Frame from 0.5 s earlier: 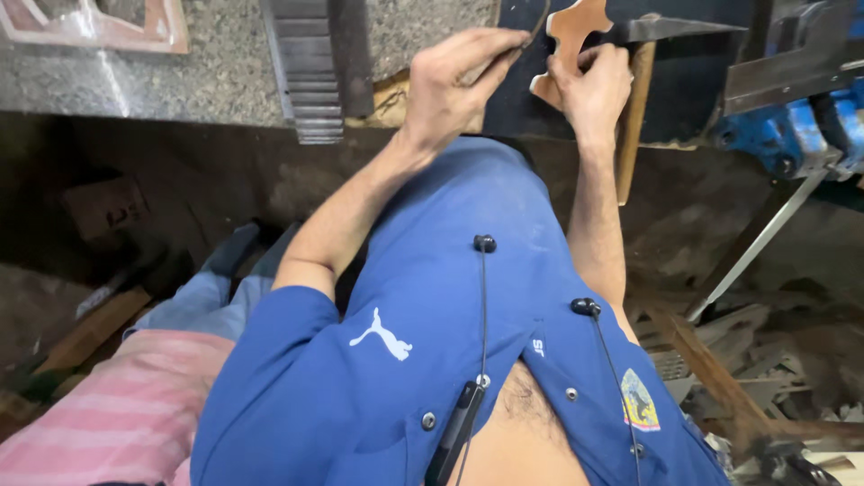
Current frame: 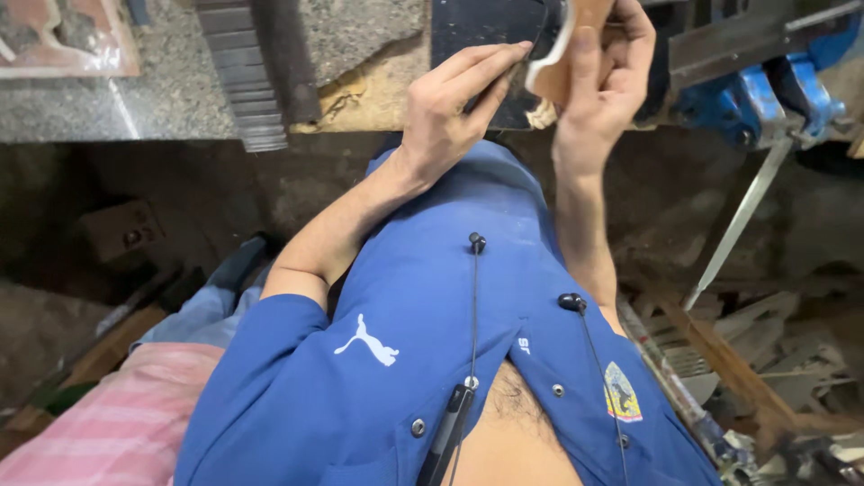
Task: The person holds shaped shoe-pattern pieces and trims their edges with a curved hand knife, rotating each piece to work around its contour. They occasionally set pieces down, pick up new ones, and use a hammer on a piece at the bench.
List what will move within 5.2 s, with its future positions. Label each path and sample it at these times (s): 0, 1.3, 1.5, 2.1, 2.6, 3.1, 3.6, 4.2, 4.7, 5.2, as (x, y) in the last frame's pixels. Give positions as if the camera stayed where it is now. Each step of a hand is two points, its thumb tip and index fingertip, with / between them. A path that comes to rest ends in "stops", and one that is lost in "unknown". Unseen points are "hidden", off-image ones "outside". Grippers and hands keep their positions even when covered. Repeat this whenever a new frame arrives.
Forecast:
brown shoe-pattern template: (574, 47) (604, 49) (605, 41) (625, 45) (628, 58) (626, 69) (612, 76) (603, 81) (604, 90) (612, 98)
curved steel strip blade: (543, 27) (580, 31) (582, 26) (597, 42) (609, 47) (605, 63) (587, 68) (574, 66) (576, 80) (584, 86)
left hand: (507, 75)/(521, 45) (576, 67)/(580, 52) (576, 62)/(583, 48) (588, 79)/(594, 51) (579, 76)/(601, 47) (568, 104)/(587, 71) (566, 95)/(575, 89) (577, 100)/(576, 91) (575, 112)/(578, 86) (584, 111)/(571, 108)
right hand: (587, 39)/(612, 5) (615, 64)/(658, 23) (610, 58)/(651, 20) (631, 82)/(669, 42) (652, 80)/(681, 38) (644, 93)/(672, 52) (625, 99)/(656, 62) (614, 107)/(640, 70) (623, 117)/(643, 82) (635, 117)/(642, 82)

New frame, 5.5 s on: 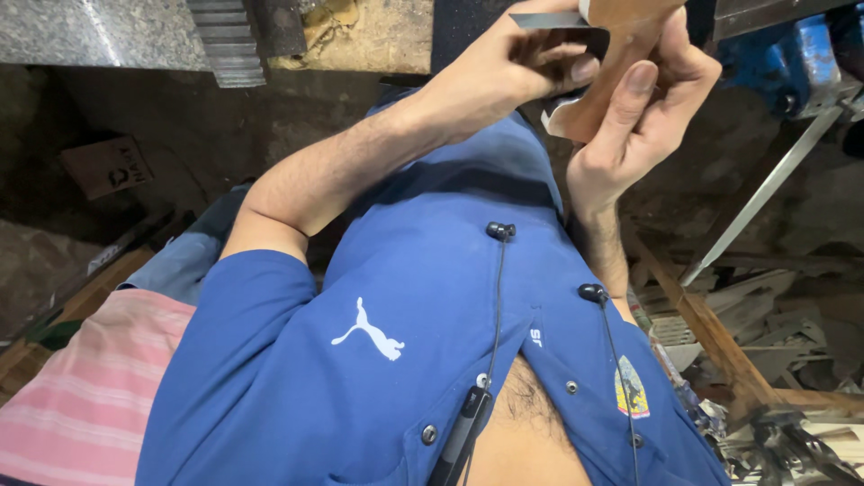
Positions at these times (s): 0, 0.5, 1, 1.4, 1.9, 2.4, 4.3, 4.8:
brown shoe-pattern template: (622, 51) (623, 55) (614, 50) (611, 48) (601, 32) hidden outside outside
curved steel strip blade: (593, 34) (588, 39) (582, 31) (580, 33) (571, 21) (545, 1) hidden hidden
steel lever of blue bending machine: (763, 193) (763, 193) (763, 193) (763, 193) (763, 193) (763, 193) (613, 239) (612, 243)
left hand: (580, 73)/(601, 34) (580, 78)/(594, 45) (568, 74)/(586, 36) (565, 72)/(578, 32) (571, 67)/(576, 27) (518, 33)/(526, 3) unknown
right hand: (648, 82)/(665, 35) (636, 92)/(676, 42) (634, 83)/(676, 34) (629, 81)/(671, 33) (616, 68)/(648, 25) (542, 6)/outside (613, 293)/(621, 298) (611, 289)/(622, 293)

